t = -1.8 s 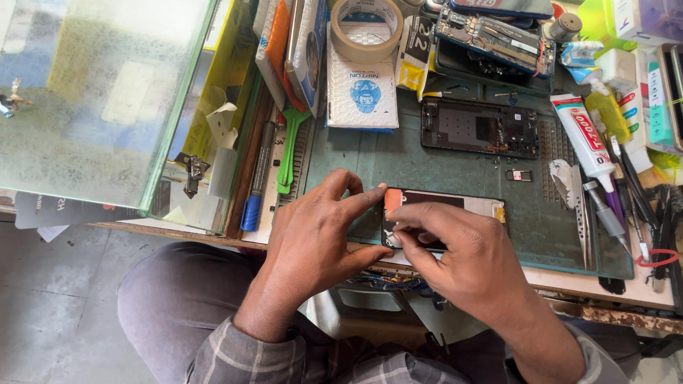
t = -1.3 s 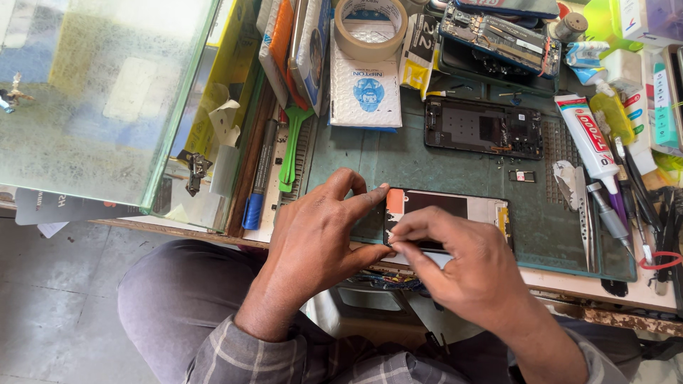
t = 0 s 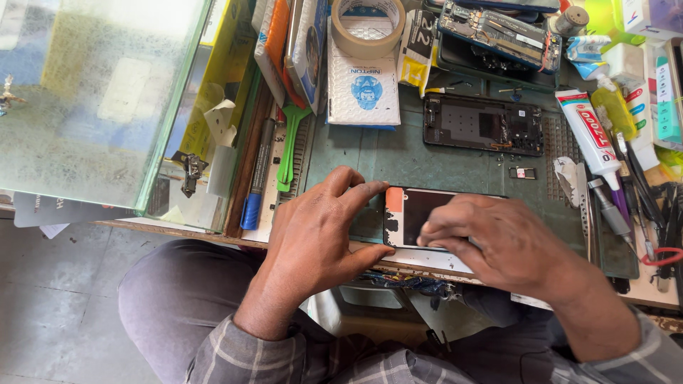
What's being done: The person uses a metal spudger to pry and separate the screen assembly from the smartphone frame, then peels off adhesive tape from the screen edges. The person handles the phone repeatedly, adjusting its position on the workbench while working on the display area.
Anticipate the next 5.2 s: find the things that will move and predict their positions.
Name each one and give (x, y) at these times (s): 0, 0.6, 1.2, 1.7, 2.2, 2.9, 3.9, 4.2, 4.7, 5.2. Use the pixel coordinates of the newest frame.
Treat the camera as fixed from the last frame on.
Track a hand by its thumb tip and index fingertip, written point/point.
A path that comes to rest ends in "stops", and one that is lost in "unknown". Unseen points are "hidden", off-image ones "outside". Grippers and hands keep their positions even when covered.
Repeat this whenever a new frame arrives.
left hand: (387, 253)/(381, 183) (391, 250)/(385, 179) (406, 258)/(392, 168) (403, 257)/(391, 174) stops
right hand: (435, 246)/(432, 225) (512, 252)/(515, 232) (532, 253)/(527, 236) (532, 251)/(530, 231) (517, 228)/(533, 196) (526, 233)/(541, 207) (539, 261)/(516, 239) (530, 256)/(510, 228) (549, 231)/(538, 217) (533, 222)/(539, 208)

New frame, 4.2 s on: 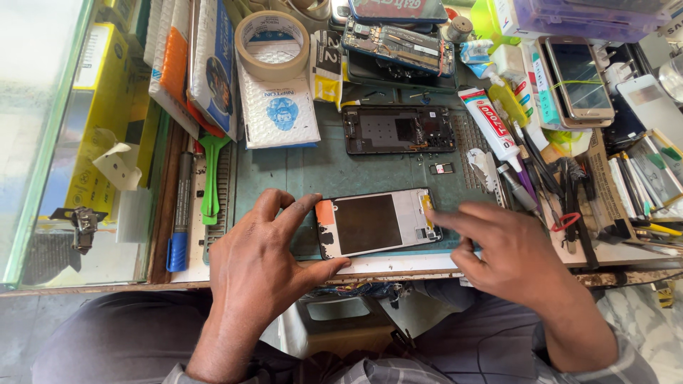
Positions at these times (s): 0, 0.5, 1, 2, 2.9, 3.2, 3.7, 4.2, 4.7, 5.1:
phone screen assembly: (378, 222) (379, 223) (380, 222) (384, 222) (384, 226) (385, 225) (387, 224) (386, 225) (394, 220) (403, 229)
left hand: (343, 264)/(318, 193) (343, 266)/(315, 192) (344, 265)/(316, 190) (345, 262)/(315, 194) (346, 268)/(315, 197) (344, 269)/(315, 194) (345, 265)/(314, 197) (345, 277)/(320, 191) (361, 263)/(331, 197) (365, 270)/(343, 202)
right hand: (460, 243)/(439, 220) (473, 217)/(460, 206) (457, 212)/(458, 198) (450, 217)/(450, 203) (453, 223)/(453, 206) (451, 221)/(450, 205) (455, 219)/(455, 203) (460, 215)/(460, 200) (465, 214)/(467, 207) (466, 218)/(475, 213)

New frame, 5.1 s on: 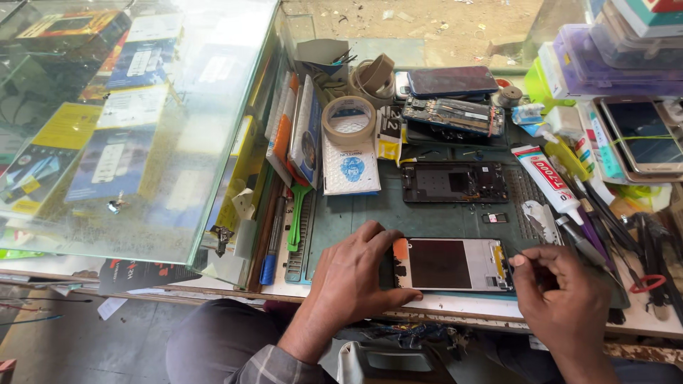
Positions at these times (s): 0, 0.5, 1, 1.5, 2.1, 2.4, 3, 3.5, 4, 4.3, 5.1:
phone screen assembly: (451, 265) (450, 259) (449, 254) stops
left hand: (414, 297)/(396, 237) (417, 295)/(398, 226) (417, 286)/(398, 220) (413, 282)/(393, 218) (411, 280)/(393, 217) (411, 281)/(394, 217) (411, 281)/(393, 218) (411, 280)/(392, 217) (409, 281)/(390, 219) (410, 281)/(389, 218) (413, 279)/(392, 214)
right hand: (518, 258)/(527, 255) (517, 252)/(524, 245) (540, 239)/(541, 226) (557, 195)/(557, 181) (520, 234)/(523, 223) (518, 233)/(521, 223) (516, 234)/(518, 224) (518, 233)/(520, 224) (517, 233)/(519, 224) (516, 233)/(519, 224) (509, 238)/(511, 231)

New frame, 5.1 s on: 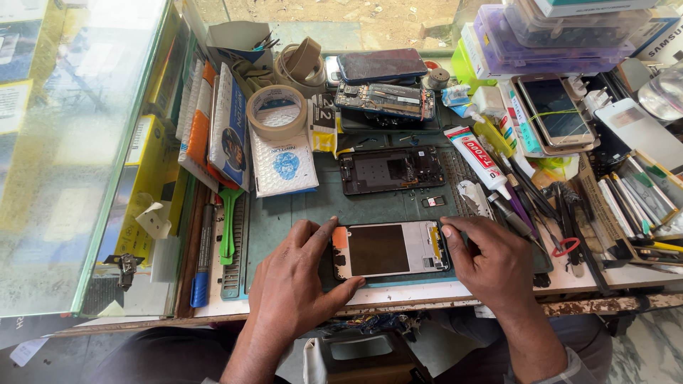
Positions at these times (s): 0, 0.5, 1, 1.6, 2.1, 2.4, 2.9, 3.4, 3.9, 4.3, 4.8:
phone screen assembly: (390, 249) (390, 250) (388, 251) (387, 250) (387, 249) (388, 249) (389, 250) (385, 251) (384, 243) (399, 213) (395, 164)
left hand: (358, 283)/(331, 217) (360, 284)/(331, 214) (364, 287)/(328, 216) (362, 288)/(326, 218) (359, 288)/(328, 221) (361, 286)/(330, 219) (360, 287)/(329, 221) (358, 289)/(320, 220) (363, 285)/(324, 233) (373, 266)/(336, 213) (362, 172)/(341, 176)
right hand: (447, 229)/(448, 222) (445, 229)/(447, 221) (444, 229)/(446, 222) (446, 231)/(446, 223) (451, 223)/(438, 209) (447, 222)/(431, 205) (430, 219)/(412, 203) (451, 241)/(450, 221) (428, 272)/(444, 228) (439, 243)/(457, 195) (434, 187)/(441, 155)

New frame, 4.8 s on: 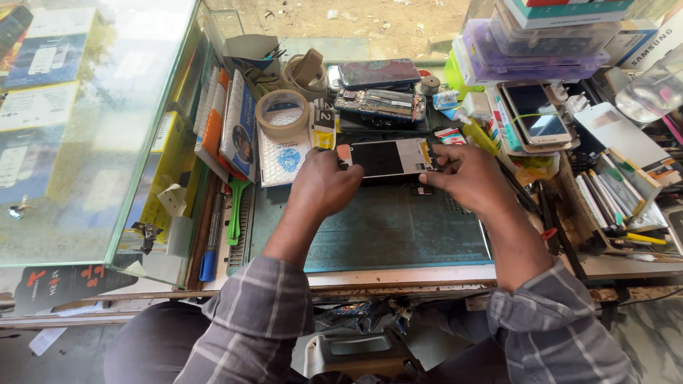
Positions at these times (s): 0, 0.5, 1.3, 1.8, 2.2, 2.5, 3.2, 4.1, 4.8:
blue smartphone: (379, 74) (379, 74) (379, 74) (388, 74) (383, 77) (381, 65) (317, 246) (376, 313) (356, 312)
silver metal tweezers: (481, 217) (481, 217) (481, 217) (481, 217) (481, 217) (481, 217) (481, 217) (495, 202) hidden
left hand: (354, 164)/(337, 169) (351, 159)/(332, 171) (367, 107)/(351, 88) (385, 89)/(374, 69) (379, 94)/(377, 60) (380, 89)/(373, 64) (306, 276)/(333, 218) (363, 340)/(389, 292) (335, 320)/(371, 283)
right hand: (422, 179)/(429, 150) (417, 182)/(425, 157) (429, 159)/(436, 151) (427, 157)/(429, 153) (425, 158)/(428, 154) (427, 159)/(430, 155) (581, 160)/(570, 165) (496, 219)/(501, 200) (461, 206)/(474, 195)

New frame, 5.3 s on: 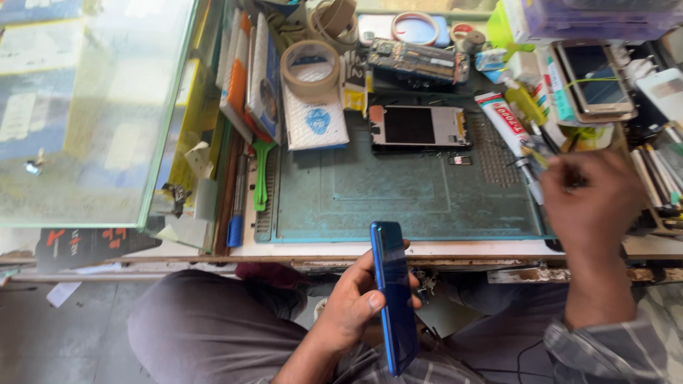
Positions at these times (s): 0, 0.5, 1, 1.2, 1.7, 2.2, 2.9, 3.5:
blue smartphone: (394, 297) (401, 293) (394, 271) (400, 271) stops
thin flat metal pry blade: (537, 156) (502, 231) (451, 299) (452, 299) (445, 302) (436, 302) (435, 305) (442, 307)
left hand: (376, 295)/(400, 248) (388, 293)/(397, 232) (399, 292)/(381, 233) (405, 295)/(381, 233) (412, 298)/(383, 233) (417, 301)/(381, 238) stops
right hand: (556, 164)/(558, 169) (509, 239)/(522, 228) (452, 311)/(457, 290) (451, 308)/(453, 288) (444, 313)/(446, 293) (437, 310)/(437, 295) (431, 319)/(433, 300) (438, 318)/(441, 302)

